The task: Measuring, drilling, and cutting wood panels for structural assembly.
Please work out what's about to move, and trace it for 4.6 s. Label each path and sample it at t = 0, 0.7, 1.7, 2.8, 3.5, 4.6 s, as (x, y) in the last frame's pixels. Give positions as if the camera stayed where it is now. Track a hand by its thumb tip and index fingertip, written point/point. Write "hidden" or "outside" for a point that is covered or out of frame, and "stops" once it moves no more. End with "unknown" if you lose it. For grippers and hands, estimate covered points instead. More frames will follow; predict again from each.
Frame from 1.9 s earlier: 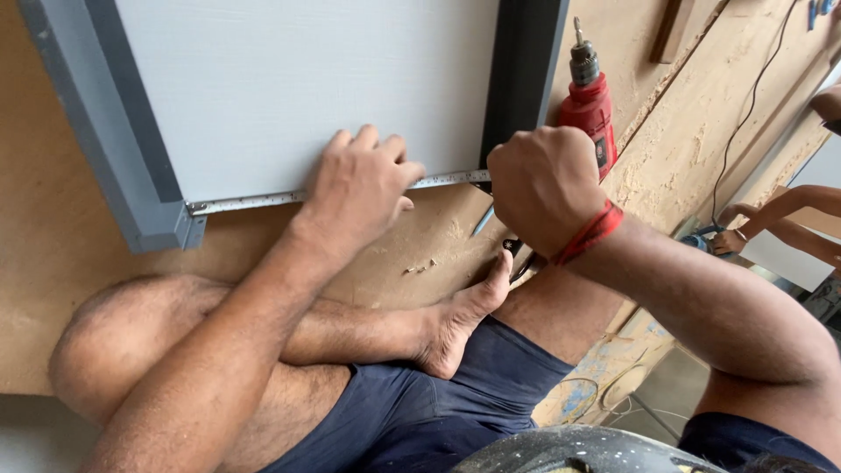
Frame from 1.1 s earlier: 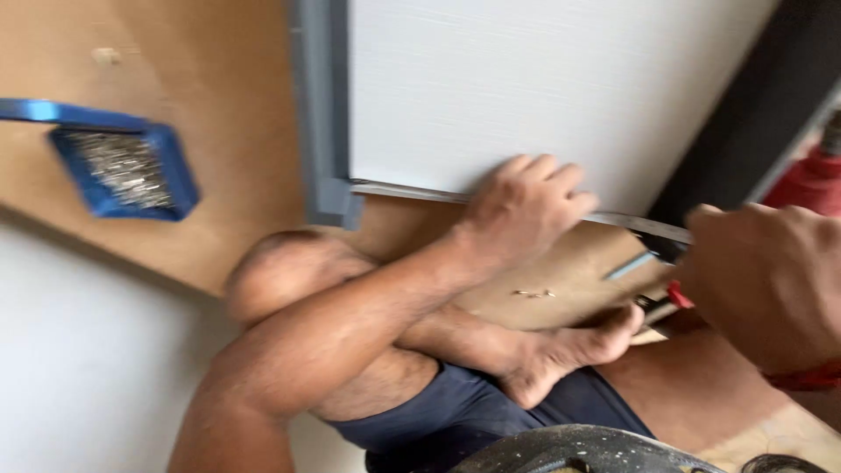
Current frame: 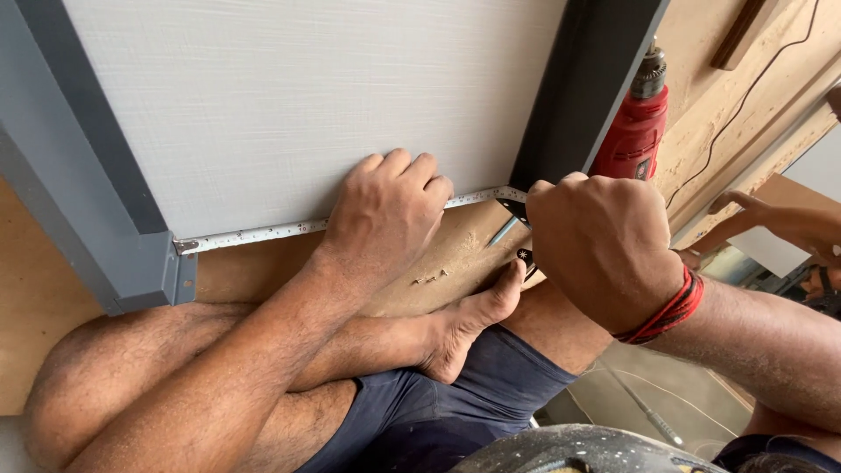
tape measure: (309, 227) (312, 225) (467, 200) (312, 214) stops
left hand: (426, 183)/(414, 211) (430, 185)/(415, 209) (435, 187)/(414, 211) (433, 184)/(421, 204) (434, 182)/(420, 202) (432, 179)/(424, 194)
right hand: (564, 218)/(579, 233) (559, 211)/(588, 226) (552, 169)/(587, 164) (543, 176)/(564, 182) (535, 174)/(556, 181) (510, 192)/(532, 189)

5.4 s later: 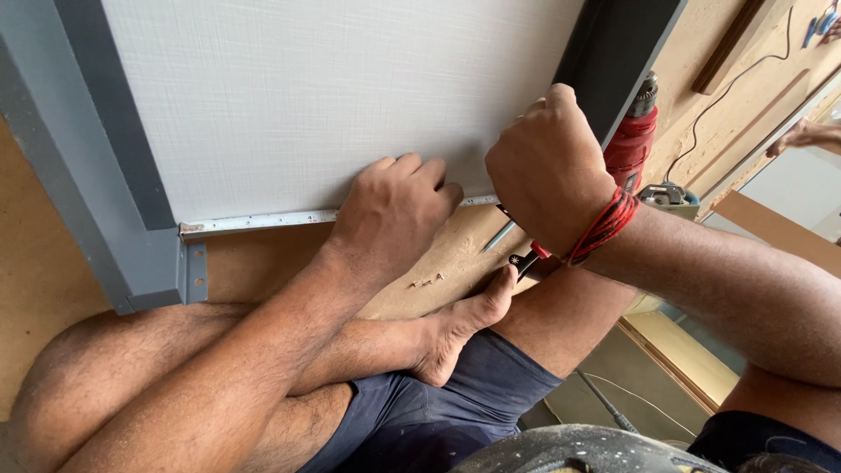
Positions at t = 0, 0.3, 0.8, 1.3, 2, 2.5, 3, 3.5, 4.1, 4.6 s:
tape measure: (322, 215) (320, 218) (477, 188) (485, 187) (499, 177) (487, 182) (484, 188) (481, 183) (473, 206) (588, 370)
left hand: (443, 188)/(432, 206) (444, 190)/(425, 214) (510, 238)/(446, 225) (529, 238)/(460, 210) (548, 223)/(469, 205) (508, 216)/(460, 208) (462, 205)/(448, 210) (461, 200)/(450, 207) (444, 214)/(432, 211) (527, 386)/(552, 355)
right hand: (532, 180)/(558, 186) (548, 177)/(581, 181) (566, 175)/(579, 170) (556, 189)/(580, 180) (549, 182)/(574, 169) (534, 193)/(560, 174) (532, 199)/(566, 171) (531, 185)/(564, 171) (534, 142)/(543, 149) (642, 386)/(629, 361)

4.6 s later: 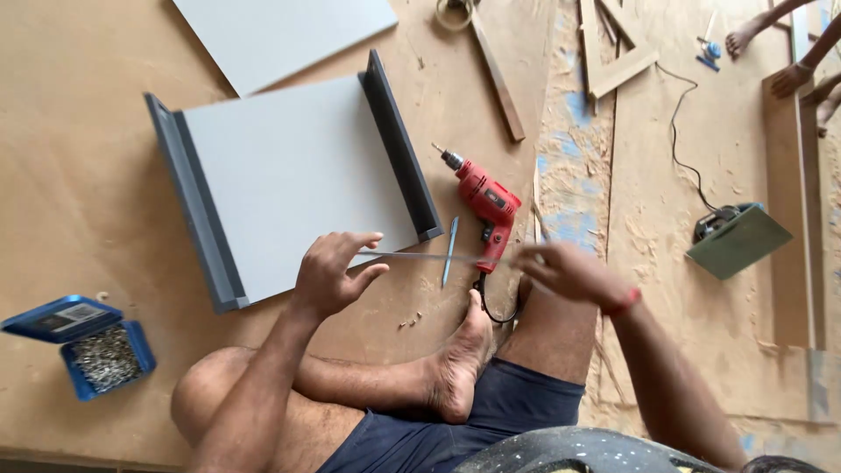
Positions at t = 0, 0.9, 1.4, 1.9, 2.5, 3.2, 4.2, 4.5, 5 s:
tape measure: (440, 258) hidden hidden (613, 127) hidden hidden hidden hidden outside
left hand: (385, 266)/(377, 238) (403, 187)/(388, 171) (389, 11)/outside (385, 3)/outside (383, 8)/outside outside outside outside outside
right hand: (518, 267)/(512, 262) (533, 335)/(531, 321) (579, 283)/(569, 279) (594, 110)/(584, 118) outside outside unknown

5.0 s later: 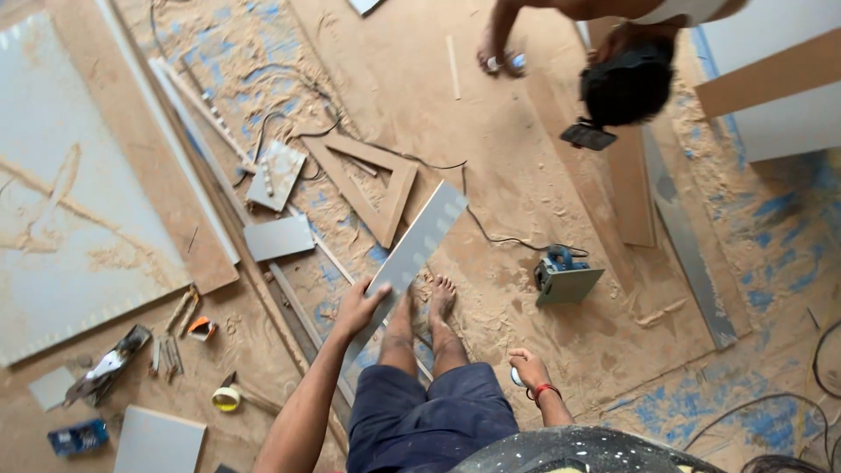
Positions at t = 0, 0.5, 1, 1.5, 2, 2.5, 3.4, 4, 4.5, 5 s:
tape measure: (518, 376) (482, 379) (461, 345) (468, 262) hidden hidden hidden hidden hidden hidden
long narrow laminated plywood strip: (407, 260) (327, 207) (336, 199) (430, 242) (416, 262) (422, 263) (413, 277) (415, 272) (399, 264) (431, 253)
small light grey laminated offcut: (279, 238) (279, 238) (279, 238) (279, 238) (279, 238) (279, 238) (420, 212) (438, 217) stops
left hand: (389, 287)/(381, 282) (339, 213)/(341, 207) (378, 205)/(367, 197) (431, 240)/(424, 223) (416, 266)/(411, 248) (300, 248)/(294, 254) (413, 232)/(414, 231) (426, 267)/(421, 266) (408, 256)/(406, 253) (434, 244)/(433, 240)
right hand: (510, 360)/(508, 355) (477, 359)/(475, 352) (463, 330)/(459, 325) (458, 259)/(461, 249) (436, 254)/(432, 243) (444, 252)/(442, 246) (449, 257)/(450, 252) (458, 256)/(457, 252) (489, 227)/(493, 224) (513, 224)/(512, 227)

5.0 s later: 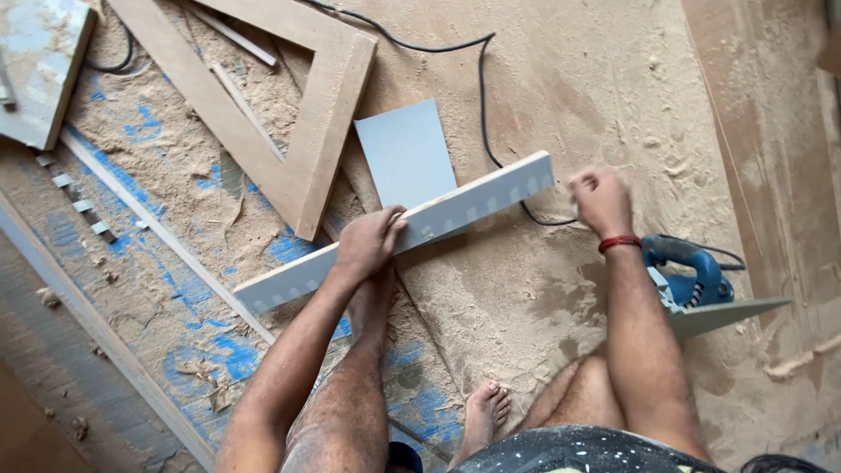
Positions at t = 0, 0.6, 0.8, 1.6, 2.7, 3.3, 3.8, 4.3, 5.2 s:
tape measure: hidden (584, 209) (548, 216) (438, 273) outside outside hidden hidden (322, 261)
wooden triangular set square: (269, 81) (272, 86) (267, 85) (216, 118) stops
light blue pen: hidden hidden hidden hidden outside outside outside outside (592, 183)
black power cord of circular saw: (484, 118) (557, 114) (470, 133) stops
left hand: (398, 223)/(398, 213) (350, 161)/(312, 112) (336, 172)/(280, 121) (396, 263)/(414, 257) outside outside outside (368, 288)/(379, 283) (338, 275)/(328, 234)
right hand: (575, 182)/(572, 188) (577, 181)/(619, 153) (540, 178)/(548, 174) (430, 252)/(425, 249) (438, 215)/(447, 215) unknown

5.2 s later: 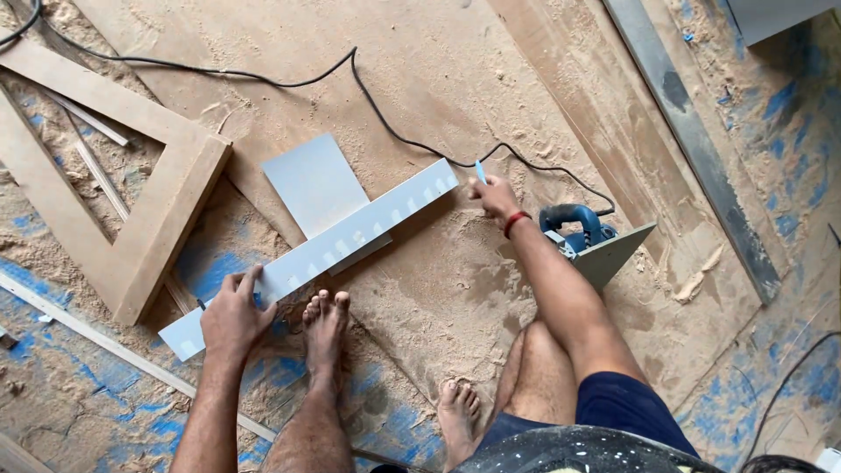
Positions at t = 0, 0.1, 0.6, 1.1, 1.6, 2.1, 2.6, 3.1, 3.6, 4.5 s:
tape measure: (256, 298) (257, 297) (268, 274) (350, 278) (251, 279) stops
long narrow laminated plywood strip: (315, 256) (317, 254) (336, 233) (338, 212) stops
light blue pen: (481, 175) (482, 176) (483, 157) (371, 257) (479, 152) (480, 159) (487, 153) (440, 182) (427, 189) (377, 240)
black power cord of circular saw: (394, 134) (395, 132) (516, 97) (516, 97) (516, 97) (516, 97) (516, 97) (516, 97) (516, 97) hidden
left hand: (276, 307)/(258, 271) (277, 305)/(258, 267) (290, 284)/(269, 248) (375, 284)/(353, 239) (275, 273)/(251, 271) (271, 272)/(258, 273) stops
right hand: (474, 181)/(475, 188) (472, 158)/(469, 163) (467, 149)/(464, 147) (362, 271)/(361, 269) (466, 154)/(469, 154) (460, 160)/(466, 160) (464, 158)/(471, 155) (444, 159)/(434, 177) (407, 176)/(401, 178) (348, 233)/(348, 230)

